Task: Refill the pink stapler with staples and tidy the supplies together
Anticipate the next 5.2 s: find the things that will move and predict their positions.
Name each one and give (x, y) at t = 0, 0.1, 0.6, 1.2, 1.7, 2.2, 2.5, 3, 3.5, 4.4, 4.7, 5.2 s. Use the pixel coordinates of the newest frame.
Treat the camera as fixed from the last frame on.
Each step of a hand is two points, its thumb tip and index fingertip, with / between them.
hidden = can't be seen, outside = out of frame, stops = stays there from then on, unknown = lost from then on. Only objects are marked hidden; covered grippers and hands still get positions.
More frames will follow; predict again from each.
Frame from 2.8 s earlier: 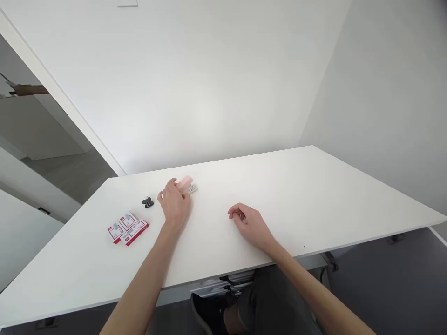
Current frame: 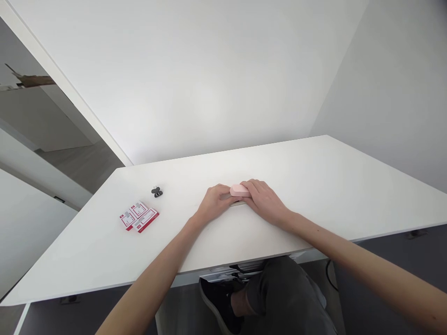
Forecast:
pink stapler: (240, 194) (241, 194) (243, 191) (242, 191) (242, 188) (244, 188) (243, 190) (233, 195) (234, 189) (250, 188) stops
left hand: (241, 196)/(242, 197) (241, 196)/(243, 199) (244, 197)/(247, 197) (244, 196)/(245, 195) (240, 197)/(238, 196) (237, 200)/(235, 197) (239, 201)/(236, 195) (233, 200)/(232, 198) (232, 200)/(235, 200) (238, 200)/(239, 189) stops
right hand: (242, 196)/(239, 190) (243, 196)/(240, 191) (247, 195)/(242, 189) (247, 192)/(243, 186) (241, 184)/(238, 177) (245, 185)/(240, 180) (239, 198)/(242, 181) (239, 203)/(241, 183) (234, 192)/(234, 190) (250, 183)/(252, 176) (249, 181)/(252, 174) (268, 177)/(276, 168)

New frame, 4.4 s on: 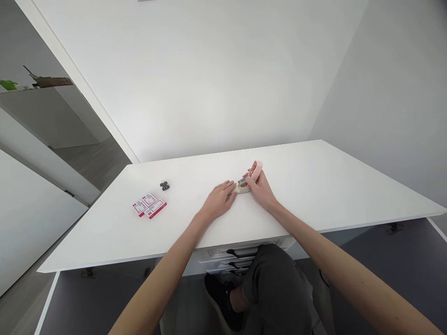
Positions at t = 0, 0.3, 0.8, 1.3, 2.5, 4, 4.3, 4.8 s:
red and white staple box: (156, 208) (156, 208) (156, 208) (156, 208) (199, 215) (231, 217) (231, 216) (240, 207)
left hand: (236, 193)/(238, 184) (237, 193)/(237, 183) (235, 193)/(238, 185) (234, 193)/(238, 182) (200, 219)/(196, 206) (238, 221)/(231, 202) (241, 221)/(231, 201) (232, 213)/(230, 203)
right hand: (247, 179)/(249, 173) (245, 176)/(248, 171) (262, 173)/(270, 167) (284, 181)/(285, 178) (297, 192)/(292, 190) (250, 214)/(247, 205) (245, 215)/(246, 202) (256, 205)/(258, 198)

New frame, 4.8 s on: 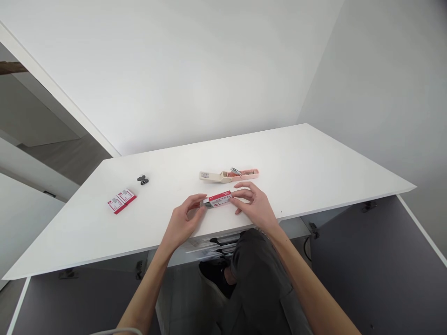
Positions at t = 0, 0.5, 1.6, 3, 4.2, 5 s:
red and white staple box: (219, 199) (217, 200) (219, 201) (159, 196) (153, 196) (153, 196)
small strip of metal staples: hidden (213, 213) (213, 213) (213, 213) (208, 206) (226, 198)
left hand: (206, 207)/(207, 197) (206, 206)/(209, 199) (209, 206)/(208, 209) (154, 200)/(151, 205) (211, 206)/(206, 204) (229, 203)/(224, 197)
right hand: (230, 198)/(235, 189) (230, 197)/(230, 195) stops

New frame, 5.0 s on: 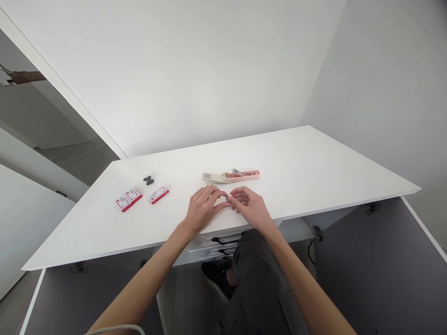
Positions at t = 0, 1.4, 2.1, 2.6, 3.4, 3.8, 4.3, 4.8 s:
pink stapler: (231, 176) (231, 176) (231, 176) (231, 176) (230, 176) (236, 181) (235, 191) (235, 192)
small strip of metal staples: (227, 197) (228, 195) (229, 195) (229, 195) (231, 193) (229, 197) (243, 185) (241, 186)
left hand: (230, 202)/(225, 197) (230, 202)/(228, 189) (229, 200)/(228, 196) (227, 200)/(229, 195) (211, 193)/(211, 180) (213, 199)/(216, 185) (214, 208)/(219, 194) (215, 208)/(219, 194)
right hand: (227, 197)/(230, 196) (228, 197)/(231, 196) (230, 195)/(231, 197) (229, 197)/(231, 195) (232, 194)/(230, 193) (230, 198)/(227, 198) (248, 182)/(245, 185) (245, 185)/(243, 186)

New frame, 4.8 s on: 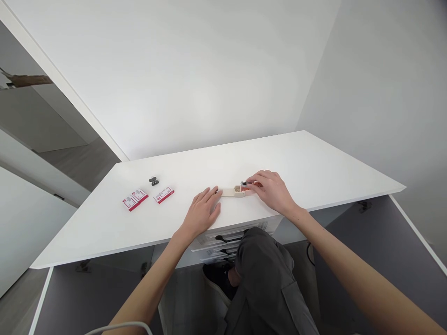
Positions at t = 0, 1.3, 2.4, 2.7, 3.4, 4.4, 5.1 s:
pink stapler: (238, 191) (241, 190) (244, 190) (241, 187) (228, 187) (231, 191) (235, 181)
red and white staple box: (164, 195) (164, 195) (164, 195) (164, 195) (164, 195) (164, 195) (177, 186)
left hand: (219, 205)/(223, 192) (219, 205)/(222, 192) (220, 206)/(224, 193) (220, 205)/(224, 193) (218, 206)/(220, 190) (185, 202)/(181, 191) (188, 198)/(182, 187)
right hand: (248, 183)/(246, 185) (256, 187)/(253, 185) (254, 184)/(255, 180) (241, 181)/(242, 177) (224, 186)/(225, 183) (238, 196)/(241, 194) (233, 193)/(239, 185)

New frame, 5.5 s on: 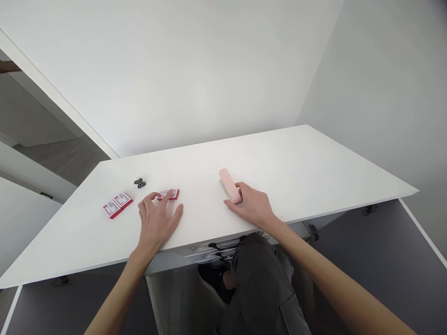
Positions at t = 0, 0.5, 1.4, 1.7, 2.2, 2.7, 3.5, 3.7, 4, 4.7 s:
red and white staple box: (168, 195) (204, 199) (224, 200) stops
red and white staple box: (124, 201) (124, 201) (124, 201) (130, 200) (138, 199) (179, 202) (209, 192) (216, 192) (218, 193) (220, 192)
red and white staple box: (112, 209) (112, 209) (112, 209) (112, 209) (112, 209) (112, 209) (112, 209) (112, 209) (112, 209) (172, 198)
left hand: (180, 206)/(173, 192) (202, 215)/(207, 199) (166, 204)/(157, 186) (139, 206)/(139, 193) (144, 205)/(139, 192) (183, 208)/(183, 194) (215, 201)/(209, 183) (222, 204)/(217, 183) (223, 203)/(221, 184) (185, 194)/(178, 178)
right hand: (228, 200)/(234, 191) (226, 200)/(234, 188) (229, 195)/(233, 190) (232, 191)/(234, 189) stops

